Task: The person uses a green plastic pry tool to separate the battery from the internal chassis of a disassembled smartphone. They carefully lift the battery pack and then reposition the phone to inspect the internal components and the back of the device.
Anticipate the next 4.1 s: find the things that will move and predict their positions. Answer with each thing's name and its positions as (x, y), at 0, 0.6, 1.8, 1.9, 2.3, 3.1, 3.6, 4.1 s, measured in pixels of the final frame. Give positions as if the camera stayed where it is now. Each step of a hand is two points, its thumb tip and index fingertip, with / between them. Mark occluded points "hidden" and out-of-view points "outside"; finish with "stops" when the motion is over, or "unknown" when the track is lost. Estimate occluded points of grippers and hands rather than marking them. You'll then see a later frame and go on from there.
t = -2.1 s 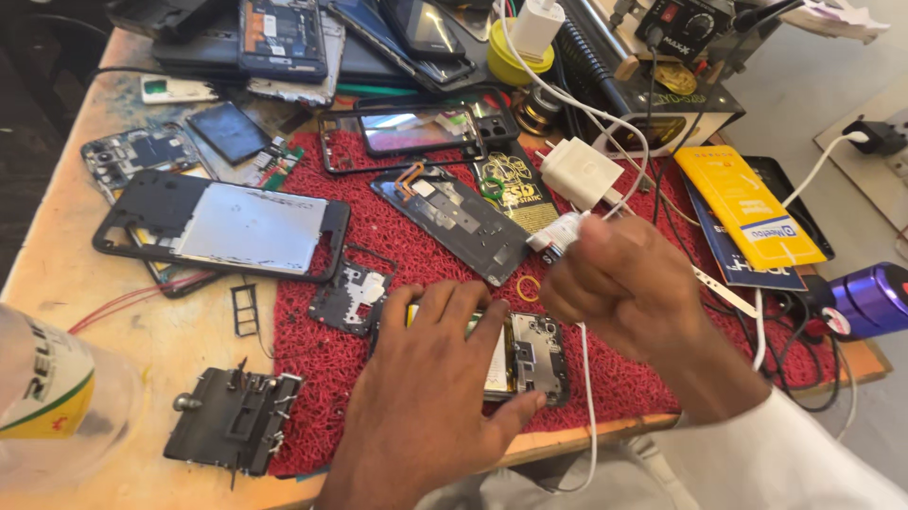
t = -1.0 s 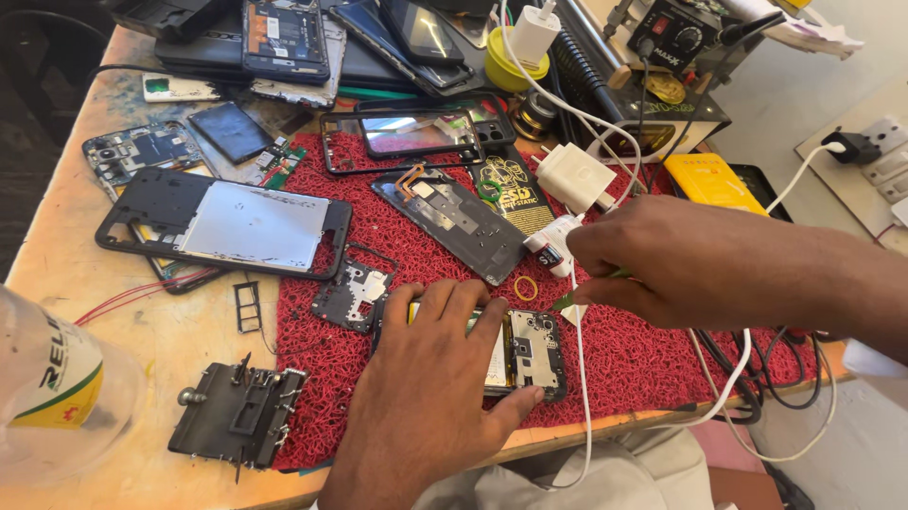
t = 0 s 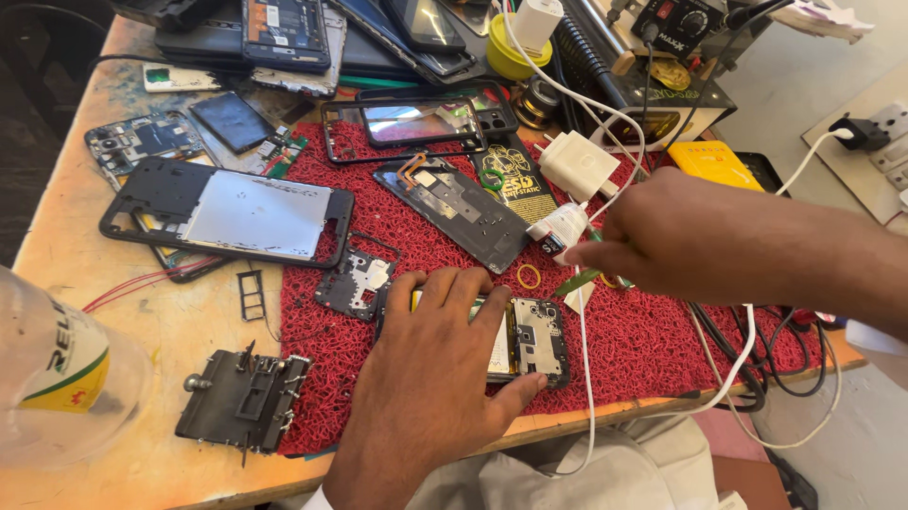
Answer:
green pry tool: (582, 279) (576, 281) (571, 284) (586, 280) (561, 288) (564, 283) (566, 279) (597, 260)
left hand: (541, 387)/(494, 295) (539, 386)/(508, 295) (538, 383)/(524, 313) stops
right hand: (592, 259)/(643, 264) (591, 274)/(635, 274) (581, 290)/(552, 272) (559, 297)/(534, 269) (546, 278)/(545, 257) (573, 301)/(622, 295) (547, 249)/(565, 248) (545, 290)/(555, 272)

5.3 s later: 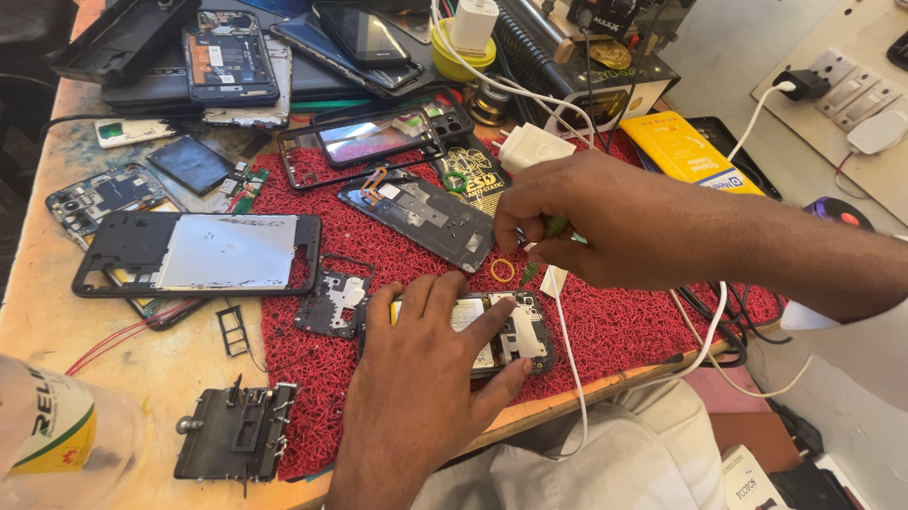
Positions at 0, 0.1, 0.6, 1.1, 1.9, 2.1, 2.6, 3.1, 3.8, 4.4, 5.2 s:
opened smartphone chassis: (460, 334) (460, 334) (460, 334) (451, 336) (442, 336) (442, 336) (442, 336) (450, 334) (490, 297) (484, 328) (443, 313)
green pry tool: (546, 244) (558, 239) (567, 245) (613, 220) (533, 134) (548, 115) (632, 203) (611, 207) stops
silver and black motherboard cover: (525, 331) (525, 331) (525, 331) (530, 329) (431, 208) (415, 205) (361, 209) stops
white phone battery with green tab: (463, 320) (463, 320) (463, 320) (463, 320) (463, 320) (463, 320) (463, 320) (468, 329) (509, 297) (506, 340) (450, 321)
left hand: (525, 367)/(504, 305) (524, 366)/(503, 305) (520, 365)/(487, 297) (520, 337)/(509, 308) (422, 220)/(419, 206) (410, 208)/(404, 190) (370, 221)/(321, 168) (465, 388)/(432, 267) (516, 350)/(451, 241) (455, 320)/(460, 288) (379, 319)/(440, 273)
right hand: (524, 268)/(503, 248) (526, 258)/(516, 234) (533, 250)/(527, 239) (543, 255)/(532, 235) (477, 167)/(463, 138) (484, 157)/(479, 132) (587, 234)/(594, 226) (527, 367)/(531, 323) (561, 326)/(547, 273) (523, 264)/(505, 226) (448, 365)/(475, 368)

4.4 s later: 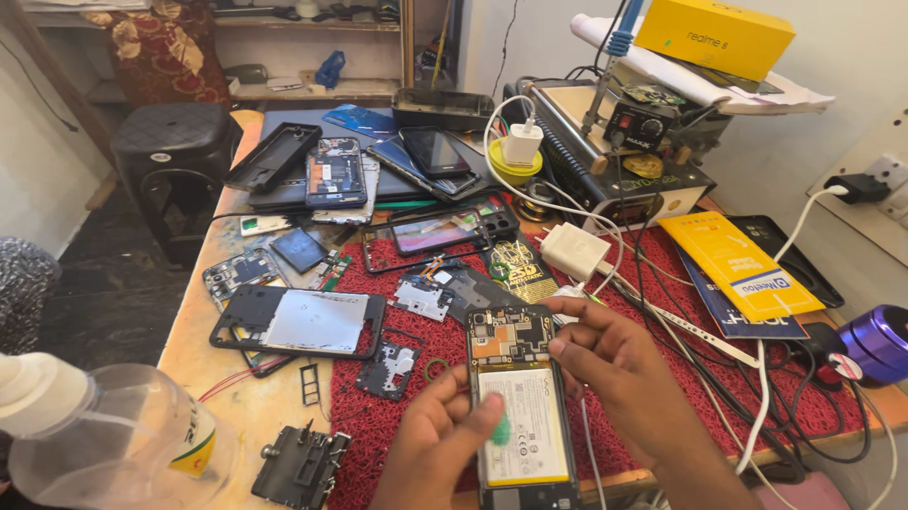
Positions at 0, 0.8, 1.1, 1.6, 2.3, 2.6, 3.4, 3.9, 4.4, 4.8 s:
opened smartphone chassis: (519, 411) (483, 392) (469, 406) (470, 410) (480, 406) (481, 401) (468, 408) (481, 415) (495, 423) (501, 427)
white phone battery with green tab: (521, 424) (480, 401) (503, 420) (609, 351) (627, 372) stops
small flat metal blade: (583, 368) (583, 368) (583, 368) (583, 368) hidden hidden (605, 371) (604, 359) (600, 364) (571, 371)
left hand: (492, 401)/(501, 370) (426, 392)/(484, 355) (411, 379)/(480, 347) (402, 381)/(476, 340) (436, 397)/(479, 367) (435, 398)/(481, 367) (399, 390)/(461, 341) (410, 387)/(486, 350) (436, 388)/(497, 370) (452, 388)/(481, 364)
right hand: (558, 354)/(544, 317) (485, 444)/(511, 451) (532, 414)/(539, 437) (633, 332)/(633, 339) (473, 390)/(476, 373) (472, 394)/(481, 376) (601, 390)/(575, 353) (605, 387)/(582, 365) (610, 377)/(587, 358) (607, 394)/(608, 374)

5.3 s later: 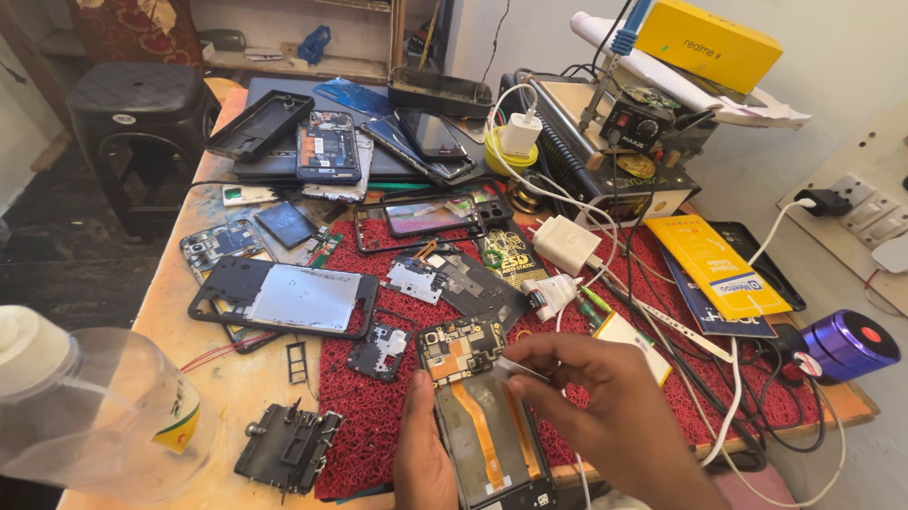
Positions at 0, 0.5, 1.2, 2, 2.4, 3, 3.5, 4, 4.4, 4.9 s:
opened smartphone chassis: (484, 419) (485, 420) (493, 421) (484, 421) (482, 415) (467, 404) (478, 394) (484, 398) (440, 359) (436, 361)
white phone battery with green tab: (633, 346) (633, 346) (633, 346) (633, 346) (633, 346) (633, 346) (633, 346) (633, 346) (637, 356) (681, 315)
small flat metal blade: (516, 370) (496, 374) (501, 386) hidden hidden (509, 356) stops
left hand: (415, 377)/(465, 350) (424, 384)/(457, 351) (454, 393)/(451, 356) (437, 383)/(458, 351) (421, 371)/(473, 346) (403, 366)/(471, 334) (445, 371)/(415, 314) (506, 401)/(421, 313) (496, 368)/(368, 287) (481, 369)/(362, 286)
right hand: (531, 377)/(520, 349) (487, 394)/(484, 369) (507, 407)/(493, 384) (508, 435)/(506, 413) outside (560, 495)/(566, 484) (545, 456)/(530, 427) (588, 462)/(559, 407) (602, 392)/(622, 337) (644, 315)/(656, 282)

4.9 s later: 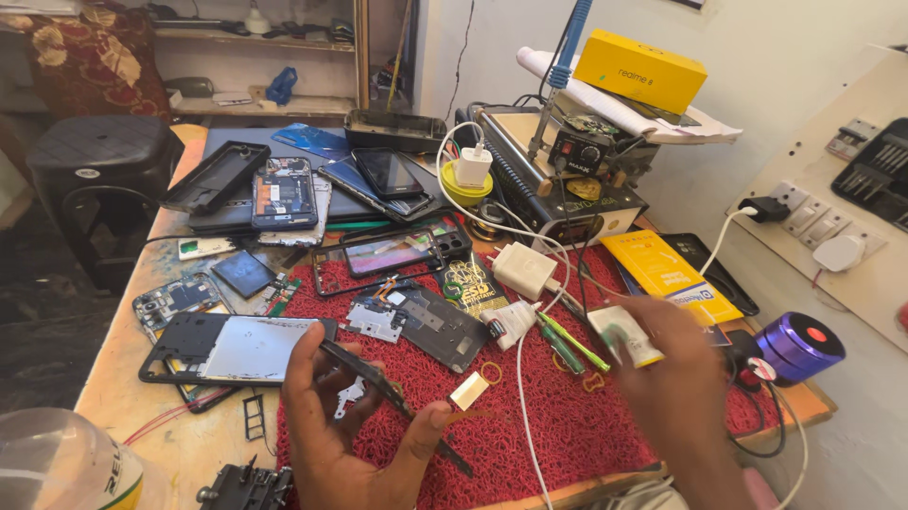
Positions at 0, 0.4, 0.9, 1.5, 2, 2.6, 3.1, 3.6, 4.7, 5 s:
opened smartphone chassis: (394, 402) (416, 401) (476, 425) (483, 422) (484, 422) (479, 416) (477, 423) (471, 424) stops
small flat metal blade: (470, 390) (505, 412) (561, 449) (569, 443) (548, 438) (542, 427) (544, 438) (541, 441) (536, 443) (528, 434)
left hand: (440, 406)/(317, 333) (485, 435)/(354, 326) (537, 437)/(419, 365) (542, 439)/(428, 362) (537, 432)/(434, 372) (537, 432)/(430, 364) (535, 435)/(432, 375) (533, 452)/(443, 373) (535, 472)/(463, 371) (524, 463)/(458, 361)
right hand: (602, 334)/(611, 301) (487, 419)/(475, 400) (555, 433)/(577, 414) (566, 440)/(588, 423) (559, 475)/(554, 443) (560, 451)/(563, 426) (556, 453)/(561, 423) (584, 499)/(547, 456) (553, 467)/(564, 451) (542, 470)/(543, 455)

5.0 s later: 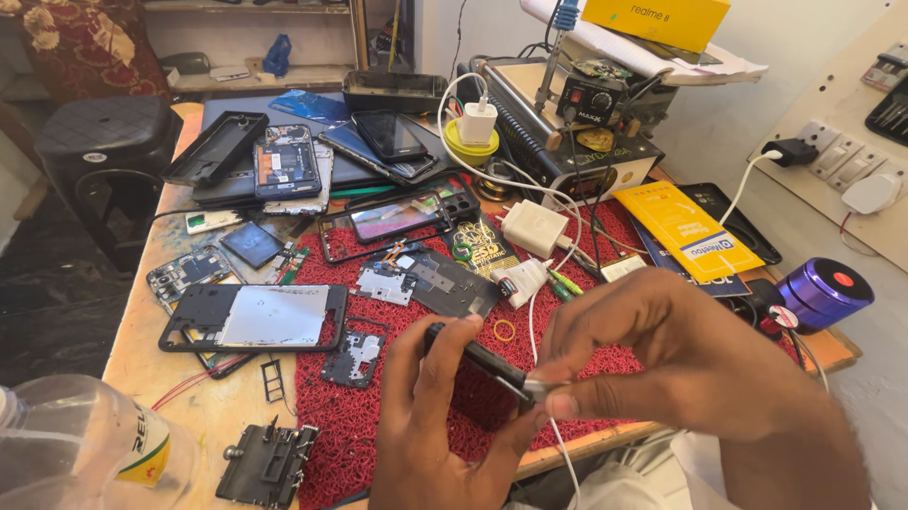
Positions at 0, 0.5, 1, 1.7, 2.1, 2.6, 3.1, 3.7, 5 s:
opened smartphone chassis: (482, 375) (474, 371) (481, 375) (485, 377) (487, 379) (476, 371) (452, 373) (460, 359) (435, 330)
small flat metal blade: (542, 387) (525, 392) (592, 422) (539, 419) (522, 418) (504, 414) hidden hidden (468, 407)
left hand: (539, 415)/(469, 318) (481, 364)/(471, 326) (467, 366)/(470, 324) (471, 366)/(473, 324) (473, 367)/(474, 323) (464, 352)/(465, 312) (490, 424)/(453, 301) (485, 417)/(467, 290) (430, 328)/(417, 247)
right hand: (558, 421)/(558, 407) (551, 427)/(544, 409) (573, 436)/(582, 402) (535, 428)/(552, 409) (531, 415)/(548, 415) (508, 429)/(512, 415) (505, 449)/(502, 433) (504, 441)/(498, 427) (478, 429)/(476, 419)

